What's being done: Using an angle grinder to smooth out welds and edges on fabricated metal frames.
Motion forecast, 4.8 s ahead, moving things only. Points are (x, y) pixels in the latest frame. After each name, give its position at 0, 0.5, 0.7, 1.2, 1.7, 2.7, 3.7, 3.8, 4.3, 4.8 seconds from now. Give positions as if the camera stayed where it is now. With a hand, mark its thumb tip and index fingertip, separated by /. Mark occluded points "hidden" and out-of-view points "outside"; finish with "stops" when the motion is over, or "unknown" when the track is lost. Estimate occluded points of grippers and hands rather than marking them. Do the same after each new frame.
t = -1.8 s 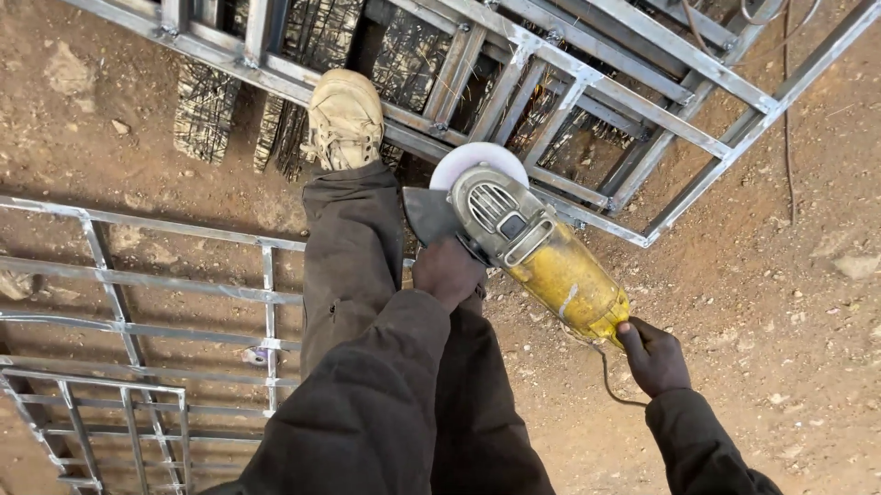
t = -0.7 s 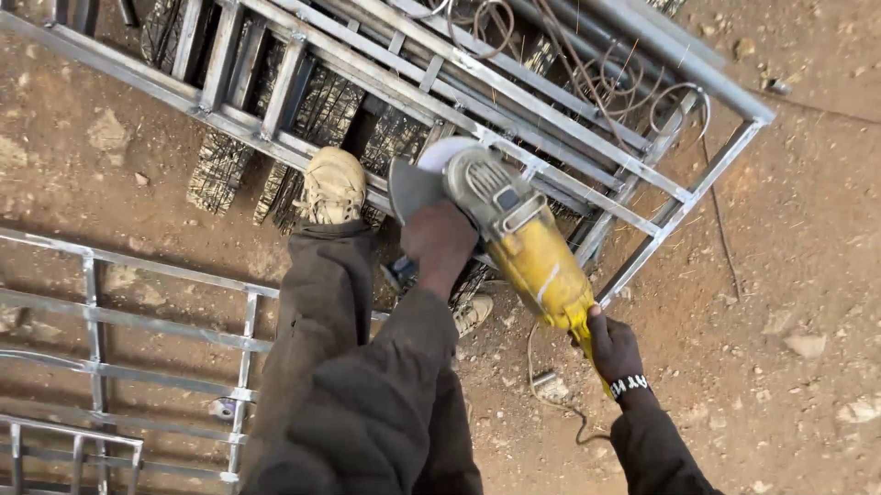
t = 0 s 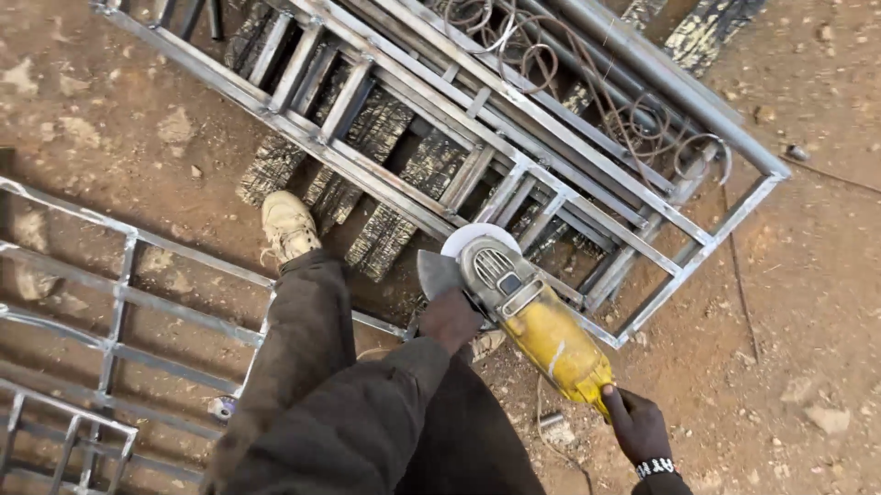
yellow angle grinder: (531, 315) (414, 240) (387, 214) (366, 203) (360, 204) (339, 213) (362, 215) (367, 212) (381, 213) (382, 201)
left hand: (486, 298)/(470, 310) (349, 257)/(346, 260) (325, 236)/(327, 246) (303, 224)/(305, 235) (298, 210)/(292, 226) (258, 214)/(252, 225) (294, 216)/(289, 230) (294, 220)/(293, 228) (309, 223)/(309, 232) (308, 211)/(308, 224)
right hand: (604, 382)/(611, 417) (487, 291)/(496, 300) (463, 248)/(481, 256) (447, 236)/(467, 250) (438, 245)/(464, 271) (415, 277)/(424, 316) (440, 269)/(456, 308) (443, 270)/(458, 309) (460, 262)/(471, 297) (472, 244)/(483, 262)

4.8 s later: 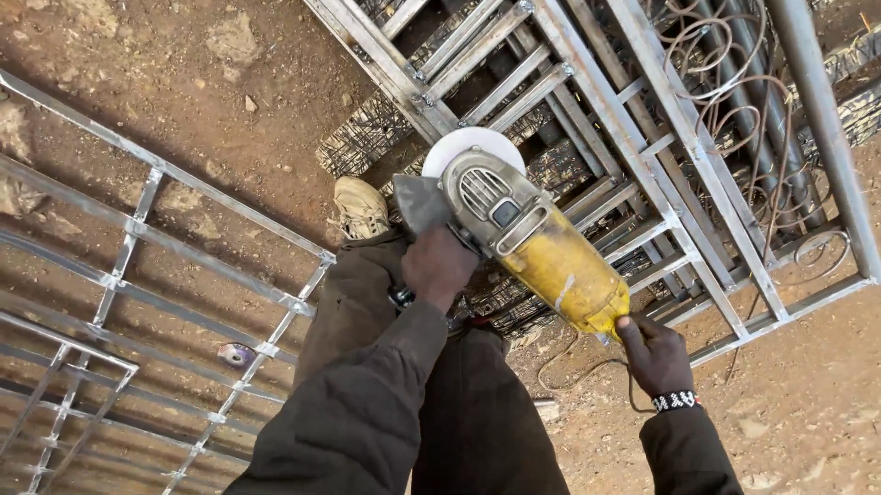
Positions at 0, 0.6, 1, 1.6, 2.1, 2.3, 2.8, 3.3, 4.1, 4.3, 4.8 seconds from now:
yellow angle grinder: (537, 247) (552, 254) (540, 237) (541, 257) (587, 199) (585, 202) (587, 202) (580, 203) (621, 205) (612, 203) (591, 194)
left hand: (460, 245)/(459, 263) (487, 261)/(479, 268) (474, 255)/(467, 262) (467, 257)/(463, 271) (521, 169)/(509, 177) (510, 168)/(498, 177) (518, 152)/(510, 164) (511, 155)/(505, 165) (565, 180)/(547, 182) (567, 191)/(539, 186) (515, 154)/(506, 166)
right hand: (622, 319)/(616, 329) (654, 313)/(654, 309) (645, 295)/(646, 291) (617, 326)/(605, 328) (627, 295)/(604, 330) (622, 291)/(601, 332) (623, 292)/(603, 337) (616, 291)/(594, 334) (653, 295)/(630, 328) (652, 288)/(627, 318) (629, 297)/(602, 331)

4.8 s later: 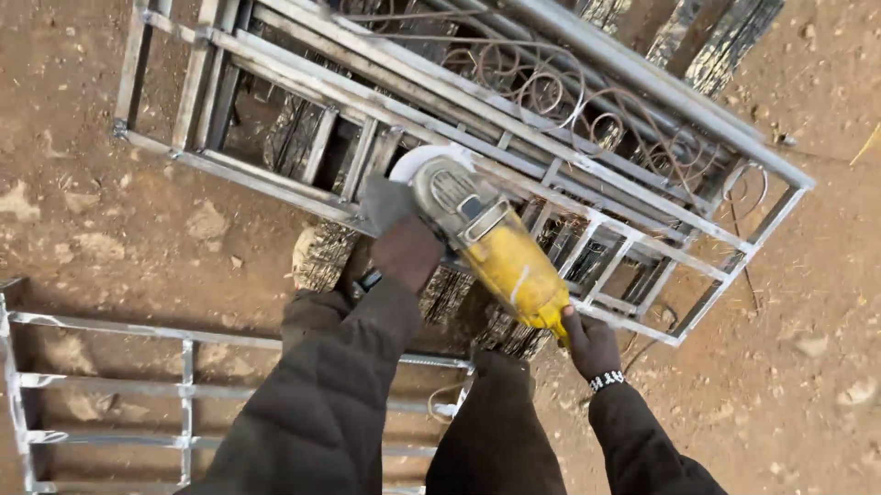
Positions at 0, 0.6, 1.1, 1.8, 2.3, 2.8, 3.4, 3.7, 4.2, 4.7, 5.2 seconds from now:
yellow angle grinder: (497, 245) (507, 255) (487, 249) (455, 219) (458, 224) (458, 224) (454, 221) (459, 225) (465, 209) (454, 286) (455, 286)
left hand: (423, 244)/(424, 252) (414, 252)/(410, 262) (419, 244)/(415, 254) (374, 230)/(374, 233) (373, 217)/(377, 223) (378, 223)/(379, 234) (369, 231)/(370, 247) (374, 235)/(376, 253) (387, 204)/(392, 217) (395, 305)/(392, 312) (403, 313)/(396, 327)
right hand: (564, 310)/(562, 343) (583, 312)/(591, 353) (574, 299)/(581, 334) (538, 277)/(544, 309) (546, 284)/(553, 319) (544, 278)/(550, 316) (539, 277)/(547, 319) (542, 281)/(550, 320) (550, 276)/(550, 307) (545, 308)/(554, 316) (541, 304)/(557, 294)

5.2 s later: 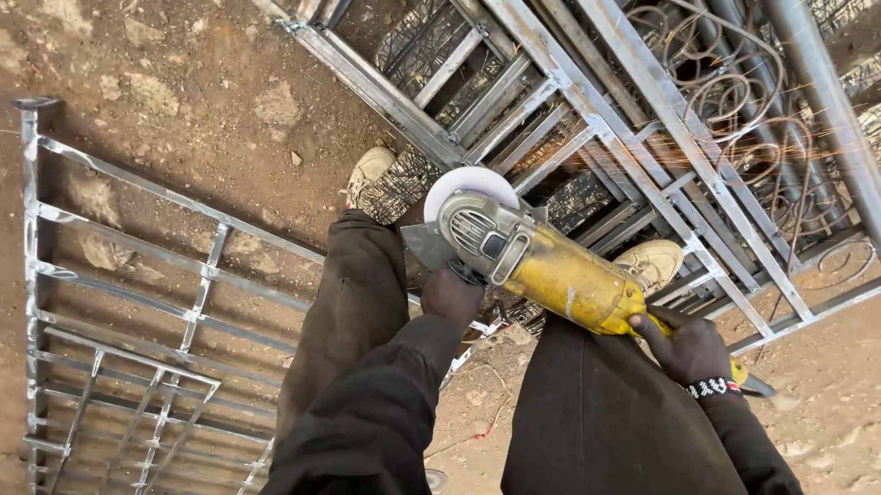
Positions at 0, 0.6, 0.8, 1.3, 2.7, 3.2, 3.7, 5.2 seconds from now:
yellow angle grinder: (541, 265) (558, 269) (549, 270) (546, 265) (547, 260) (550, 257) (546, 259) (562, 267)
left hand: (477, 274)/(464, 284) (493, 276)/(480, 284) (483, 283)/(469, 285) (479, 281)/(464, 281) (484, 276)/(474, 269) (489, 270)/(478, 259) (478, 276)/(466, 249) (496, 283)/(488, 288)
right hand: (632, 317)/(642, 308) (654, 327)/(663, 321) (645, 326)/(656, 315) (641, 324)/(654, 313) (643, 316)/(649, 314) (647, 314)/(652, 315) (640, 312)/(642, 312) (653, 315)/(654, 310)

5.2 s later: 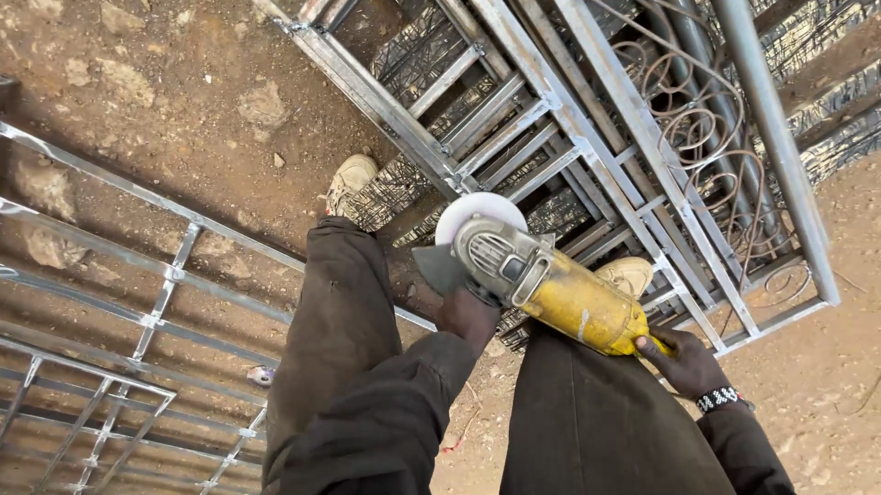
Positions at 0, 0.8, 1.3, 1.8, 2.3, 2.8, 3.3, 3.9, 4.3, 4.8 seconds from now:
yellow angle grinder: (555, 289) (538, 269) (523, 302) (519, 278) (535, 283) (542, 276) (442, 116) (464, 161) (552, 373) (483, 258)
left hand: (491, 301)/(482, 305) (479, 288)/(464, 296) (451, 312)/(441, 317) (446, 295)/(442, 300) (458, 298)/(452, 302) (467, 289)/(465, 296) (340, 135)/(340, 140) (363, 179)/(366, 182) (482, 323)/(461, 322) (381, 270)/(378, 263)
right hand: (639, 339)/(637, 334) (632, 310)/(634, 305) (607, 337)/(609, 367) (601, 328)/(602, 358) (614, 332)/(606, 342) (626, 323)/(627, 320) (542, 182)/(548, 210) (567, 239)/(561, 258) outside (594, 353)/(606, 369)

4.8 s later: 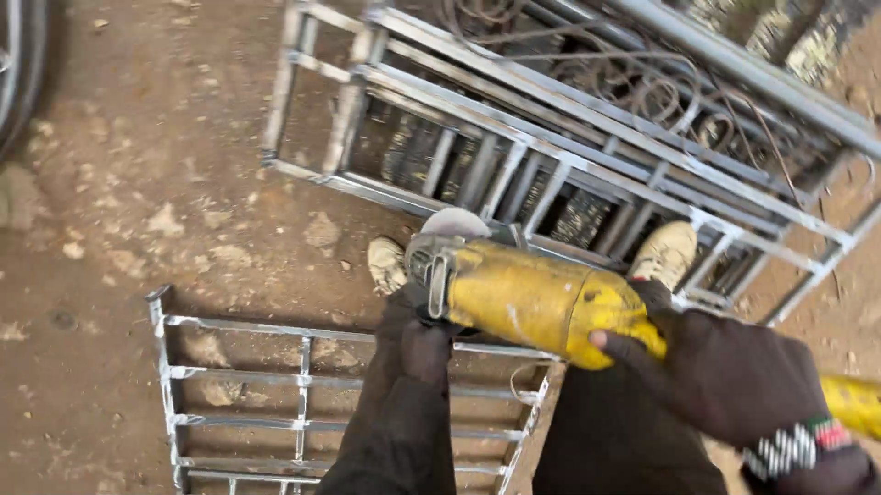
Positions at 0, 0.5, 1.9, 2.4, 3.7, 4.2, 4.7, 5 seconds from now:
yellow angle grinder: (509, 294) (414, 191) (410, 175) (400, 168) (415, 175) (400, 185) (375, 181) (408, 177)
left hand: (445, 330)/(442, 325) (378, 233)/(386, 253) (401, 234)/(396, 248) (391, 219)/(386, 234) (380, 256)/(391, 258) (394, 236)/(398, 243) (377, 227)/(380, 236) (371, 252)/(385, 251)
right hand: (600, 337)/(631, 342) (500, 178)/(541, 183) (490, 143)/(530, 132) (482, 135)/(527, 131) (525, 125)/(574, 139) (461, 143)/(500, 107) (431, 137)/(483, 108) (510, 131)/(556, 153)

